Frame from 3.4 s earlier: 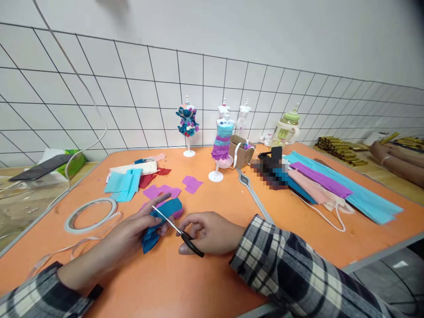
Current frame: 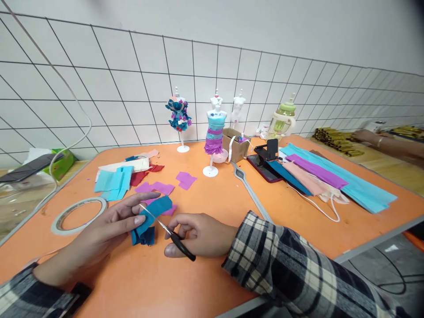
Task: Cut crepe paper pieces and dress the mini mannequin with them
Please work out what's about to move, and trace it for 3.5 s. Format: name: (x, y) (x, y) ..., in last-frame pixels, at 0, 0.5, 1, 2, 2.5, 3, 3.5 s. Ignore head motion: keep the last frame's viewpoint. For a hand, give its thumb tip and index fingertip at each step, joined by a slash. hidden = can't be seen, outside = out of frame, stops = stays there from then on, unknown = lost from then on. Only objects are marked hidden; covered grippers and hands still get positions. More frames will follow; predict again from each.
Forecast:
black-handled scissors: (171, 233) (171, 236) (171, 237) (169, 242) (172, 229) (177, 214) (181, 207)
dark teal crepe paper strip: (148, 219) (145, 227) (143, 236) (140, 245) (148, 237) (143, 219) (149, 222)
left hand: (149, 214)/(158, 193) (149, 220)/(156, 213) (154, 223)/(150, 232) (154, 238)/(146, 241) (163, 219)/(164, 219) (155, 202)/(149, 193) (157, 207)/(149, 180)
right hand: (158, 266)/(166, 242) (155, 265)/(164, 244) (162, 253)/(165, 245) (159, 268)/(160, 253) (161, 255)/(162, 233) (168, 235)/(170, 216) (168, 230)/(174, 208)

